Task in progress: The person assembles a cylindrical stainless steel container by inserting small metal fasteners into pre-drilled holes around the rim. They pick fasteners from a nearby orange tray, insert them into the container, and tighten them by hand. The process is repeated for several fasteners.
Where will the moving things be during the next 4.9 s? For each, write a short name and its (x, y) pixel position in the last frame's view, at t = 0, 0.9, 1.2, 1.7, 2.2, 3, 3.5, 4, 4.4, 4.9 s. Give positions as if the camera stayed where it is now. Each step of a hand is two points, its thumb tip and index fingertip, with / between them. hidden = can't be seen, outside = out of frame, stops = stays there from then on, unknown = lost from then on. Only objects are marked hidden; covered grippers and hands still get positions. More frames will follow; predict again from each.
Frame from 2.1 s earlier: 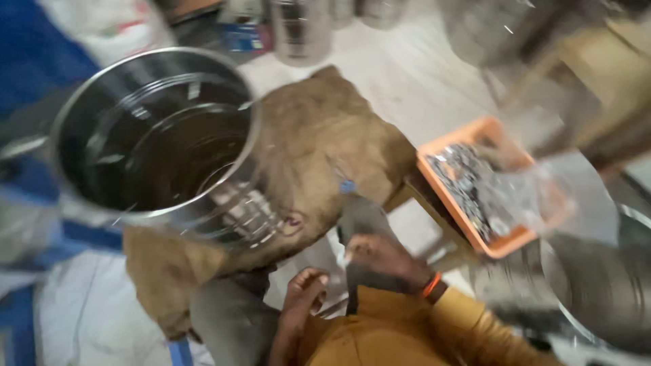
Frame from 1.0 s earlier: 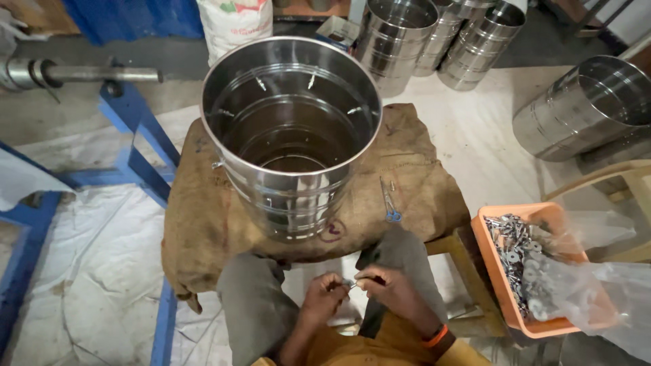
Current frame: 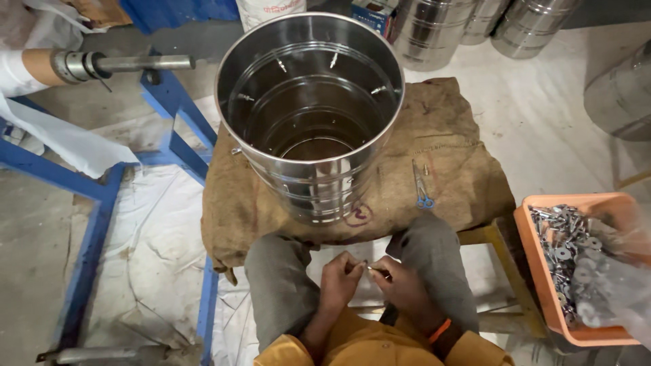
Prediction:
stainless steel cylindrical container: (311, 117) (311, 117) (307, 106) (311, 101) (295, 105) (287, 115) (289, 112) (285, 117) (291, 128) (291, 126)
small metal eye nut: (372, 269) (388, 234) (393, 232) (383, 149) (384, 147) (378, 146) (374, 145) (378, 145) (377, 148) (368, 146)
left hand: (363, 264)/(356, 265) (328, 233)/(328, 234) (331, 164)/(312, 152) (307, 125)/(300, 135) (346, 118)/(359, 113) (350, 149)/(362, 142) (353, 148)/(363, 136) (352, 148)/(360, 136) (355, 148)/(364, 137) (351, 142)/(359, 133)
right hand: (373, 272)/(376, 270) (397, 242)/(393, 234) (402, 236)/(397, 225) (395, 154)/(394, 147) (384, 152)/(390, 141) (379, 152)/(383, 142) (377, 151)/(380, 141) (378, 151)/(383, 139) (377, 152)/(385, 151) (374, 153)/(374, 147)

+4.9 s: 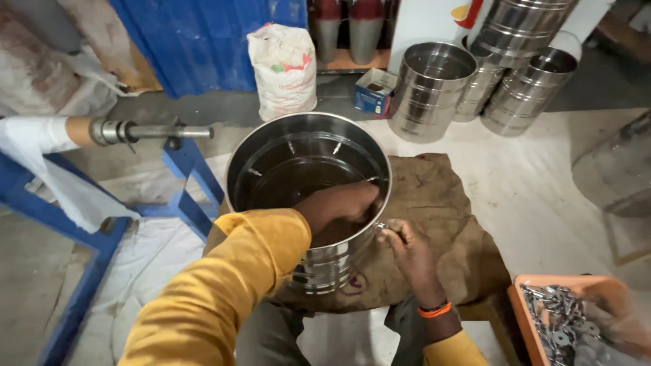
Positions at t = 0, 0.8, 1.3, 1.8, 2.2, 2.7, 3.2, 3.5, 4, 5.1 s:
stainless steel cylindrical container: (310, 198) (297, 188) (288, 189) (292, 189) (289, 186) (291, 186) (296, 189) (302, 197) (316, 197) (327, 198)
small metal eye nut: (381, 225) (386, 232) (377, 227) (378, 227) (376, 222) (375, 228) (385, 225) (386, 224) (390, 227) (394, 229)
left hand: (365, 218)/(373, 209) (359, 225)/(371, 217) (350, 221)/(361, 218) (351, 222)/(359, 217) (346, 208)/(355, 208) (355, 221)/(363, 214) (365, 223)/(372, 215) (377, 220)/(383, 211) (377, 217)/(381, 208) (387, 217)/(391, 210)
right hand: (387, 232)/(387, 226) (388, 241)/(390, 235) (384, 240)/(380, 234) (382, 238)/(377, 233) (378, 226)/(381, 241) (386, 239)/(380, 232) (390, 230)/(391, 225) (391, 229)/(392, 237) (392, 227)/(394, 240) (398, 233)/(405, 235)

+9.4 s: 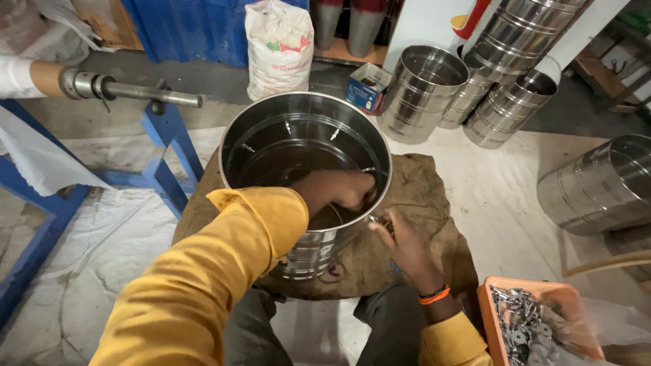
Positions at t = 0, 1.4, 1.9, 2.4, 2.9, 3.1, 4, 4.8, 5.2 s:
stainless steel cylindrical container: (305, 180) (297, 181) (296, 182) (296, 184) (296, 182) (298, 184) (311, 183) (347, 183) (465, 229)
small metal eye nut: (373, 219) (376, 215) (373, 216) (375, 215) (373, 215) (376, 216) (417, 177) stops
left hand: (359, 208)/(367, 204) (354, 207)/(368, 205) (355, 206)/(368, 204) (354, 205)/(368, 200) (356, 204)/(369, 196) (356, 204)/(369, 199) (358, 191)/(358, 181) (364, 219)/(341, 217) (291, 276)/(289, 269)
right hand: (375, 224)/(382, 221) (376, 226)/(384, 217) (377, 214)/(374, 222) (372, 221)/(380, 219) (384, 213)/(375, 222) (386, 212)/(380, 222) (394, 240)/(384, 245) (400, 301)/(400, 294) (484, 311)/(484, 307)

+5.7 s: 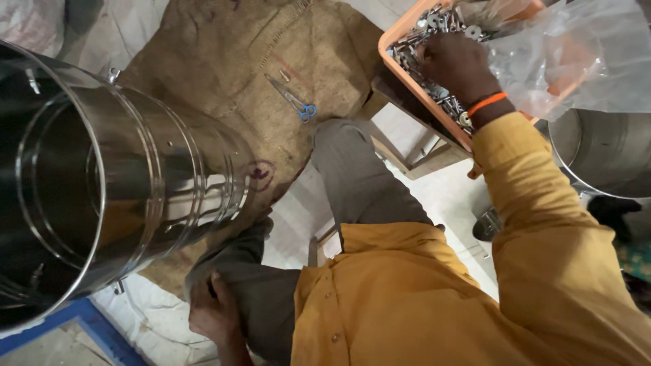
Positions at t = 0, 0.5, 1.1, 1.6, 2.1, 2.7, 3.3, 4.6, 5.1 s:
flat round metal washer: hidden hidden hidden hidden (350, 145) (297, 239) (311, 208) (319, 218) (316, 213)
left hand: (215, 273)/(212, 277) (214, 275)/(212, 281) (213, 276)/(210, 283) (214, 278)/(210, 282) (291, 240)/(289, 224) (295, 239)/(295, 231) (301, 206)/(305, 202) (314, 222)/(316, 211) (315, 223)/(307, 204)
right hand: (426, 59)/(430, 56) (459, 31)/(457, 24) (419, 76)/(408, 58) (431, 48)/(433, 43) (358, 143)/(356, 138) (427, 65)/(426, 62) (330, 227)/(304, 189) (329, 232)/(311, 206) (326, 230)/(311, 203)

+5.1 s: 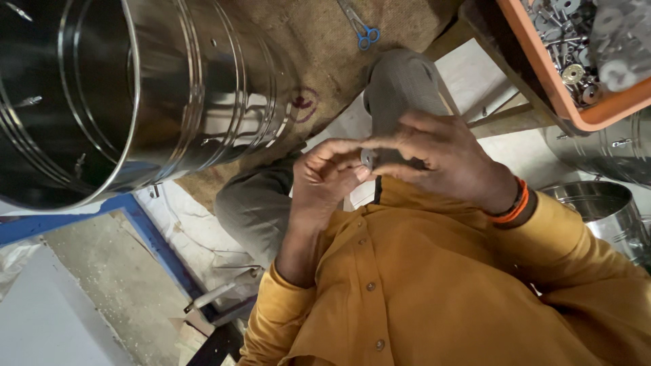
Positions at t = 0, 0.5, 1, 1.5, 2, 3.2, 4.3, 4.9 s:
small metal bolt: hidden (413, 147) (416, 144) (422, 155) hidden (399, 141) hidden hidden
left hand: (364, 170)/(360, 147) (372, 163)/(361, 142) (376, 164)/(363, 139) (359, 162)/(362, 141) (360, 155)/(366, 145) (352, 167)/(349, 155) (309, 179)/(313, 167) (244, 207)/(229, 198)
right hand: (376, 179)/(367, 146) (378, 160)/(378, 147) (380, 164)/(378, 152) (377, 166)/(376, 148) (356, 165)/(367, 156) (371, 157)/(374, 158) (443, 111)/(450, 128) (496, 77)/(505, 89)

